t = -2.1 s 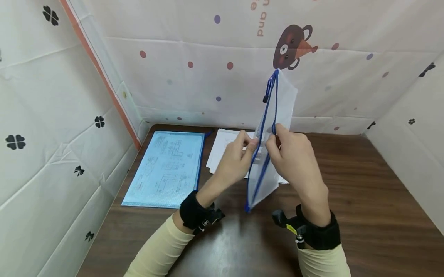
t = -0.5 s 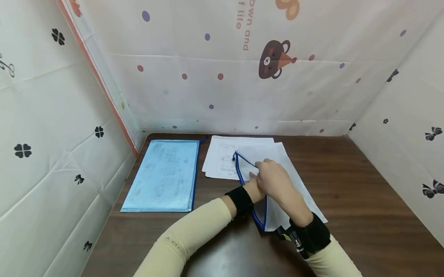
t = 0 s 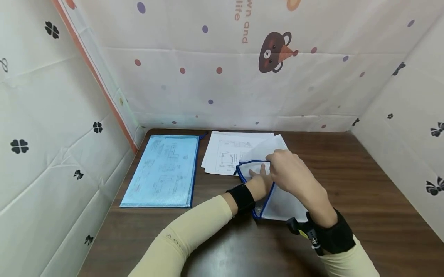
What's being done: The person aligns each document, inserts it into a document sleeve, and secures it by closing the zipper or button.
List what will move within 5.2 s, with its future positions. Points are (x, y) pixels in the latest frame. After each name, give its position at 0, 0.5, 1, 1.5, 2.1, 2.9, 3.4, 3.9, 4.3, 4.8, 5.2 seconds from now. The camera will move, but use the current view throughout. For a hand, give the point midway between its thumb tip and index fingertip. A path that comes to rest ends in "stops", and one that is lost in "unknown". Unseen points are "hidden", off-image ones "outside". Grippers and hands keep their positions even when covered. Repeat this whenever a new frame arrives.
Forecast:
translucent white sleeve with blue zipper: (277, 181) (275, 182) (283, 179) (291, 179) (298, 178) (305, 177) (307, 178) (309, 180) (310, 182) (313, 181) (315, 181)
white sheets with technical drawings: (237, 153) (237, 153) (237, 153) (237, 153) (236, 154) (237, 168) (238, 173) (244, 170) (247, 169) (245, 159) (242, 154)
left hand: (275, 184) (273, 187) (274, 185) (250, 175) (242, 173) (238, 180) (247, 165) (252, 155) (249, 155) (249, 145) (239, 136)
right hand: (273, 166) (266, 163) (279, 156) (290, 156) (299, 156) (311, 153) (309, 156) (309, 157) (310, 159) (313, 157) (317, 155)

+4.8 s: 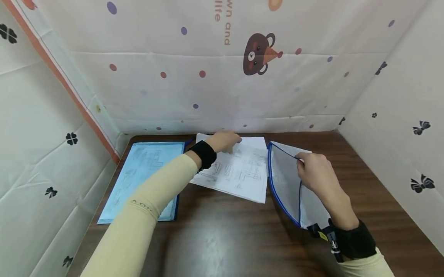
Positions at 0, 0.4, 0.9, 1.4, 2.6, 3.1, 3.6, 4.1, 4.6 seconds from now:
translucent white sleeve with blue zipper: (302, 186) (304, 186) (302, 186) (297, 182) (290, 185) (292, 184) (292, 185) (291, 183) (285, 185)
white sheets with technical drawings: (231, 168) (227, 162) (221, 155) (221, 170) (236, 175) (240, 174) (241, 176) (247, 179) (247, 182)
left hand: (237, 149) (226, 141) (209, 150) (212, 163) (225, 169) (226, 170) (229, 174) (233, 176) (236, 177)
right hand: (301, 161) (305, 159) (302, 159) (294, 156) (282, 161) (279, 164) (278, 164) (277, 162) (268, 163)

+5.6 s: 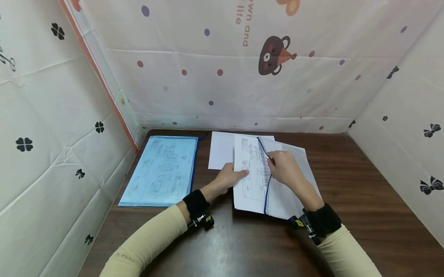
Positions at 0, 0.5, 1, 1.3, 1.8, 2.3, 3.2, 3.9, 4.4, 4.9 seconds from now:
translucent white sleeve with blue zipper: (288, 178) (289, 179) (286, 179) (283, 180) (280, 179) (279, 180) (285, 180) (297, 182) (302, 184) (304, 183)
white sheets with technical drawings: (261, 175) (262, 175) (263, 177) (265, 178) (270, 179) (275, 180) (282, 181) (289, 181) (294, 182) (296, 182)
white sheets with printed text: (225, 149) (225, 149) (225, 149) (225, 149) (225, 149) (225, 149) (225, 149) (225, 149) (225, 149) (245, 152)
left hand: (251, 171) (243, 170) (241, 174) (246, 173) (253, 173) (258, 176) (262, 176) (246, 167) (244, 166) (243, 162)
right hand: (270, 158) (272, 157) (269, 158) (266, 158) (262, 158) (259, 159) (269, 158) (284, 159) (289, 161) (293, 160)

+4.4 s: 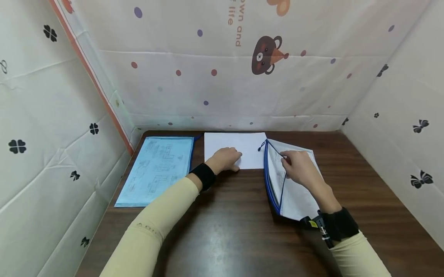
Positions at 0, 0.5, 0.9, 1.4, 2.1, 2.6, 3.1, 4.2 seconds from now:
white sheets with printed text: (236, 151) (235, 149) (235, 150) (235, 151) (234, 149) (227, 146) (222, 143) (239, 167)
left hand: (240, 165) (239, 161) (235, 162) (236, 164) (233, 161) (225, 159) (224, 154) (223, 155)
right hand: (283, 158) (287, 158) (289, 157) (287, 159) (290, 156) (294, 150) (304, 149) (296, 154)

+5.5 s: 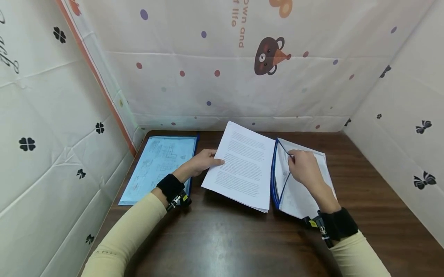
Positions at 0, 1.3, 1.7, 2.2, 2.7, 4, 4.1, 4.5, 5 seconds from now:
translucent white sleeve with blue zipper: (303, 180) (301, 180) (300, 180) (299, 179) (298, 181) (291, 180) (290, 180) (286, 180) (278, 178)
white sheets with printed text: (241, 166) (247, 169) (244, 172) (248, 169) (251, 170) (254, 171) (255, 171) (256, 173) (259, 174)
left hand: (227, 160) (229, 165) (230, 165) (231, 164) (236, 168) (241, 169) (242, 169) (244, 170) (247, 170)
right hand: (291, 158) (283, 160) (282, 160) (280, 162) (279, 159) (275, 157) (274, 157) (268, 158) (259, 156)

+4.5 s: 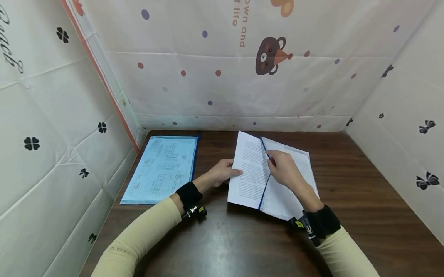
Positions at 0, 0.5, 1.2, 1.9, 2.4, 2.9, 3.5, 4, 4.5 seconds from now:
translucent white sleeve with blue zipper: (287, 179) (279, 178) (272, 176) (271, 177) (270, 176) (269, 176) (263, 181) (264, 179) (268, 173)
white sheets with printed text: (257, 172) (259, 173) (264, 175) (267, 177) (267, 175) (264, 175) (259, 179) (262, 178) hidden
left hand: (245, 170) (247, 170) (252, 172) (254, 174) (255, 176) (233, 158) (223, 141) (234, 149) (231, 145)
right hand: (269, 158) (260, 156) (253, 154) (250, 155) (254, 151) (259, 148) (265, 150) (272, 147) (275, 146)

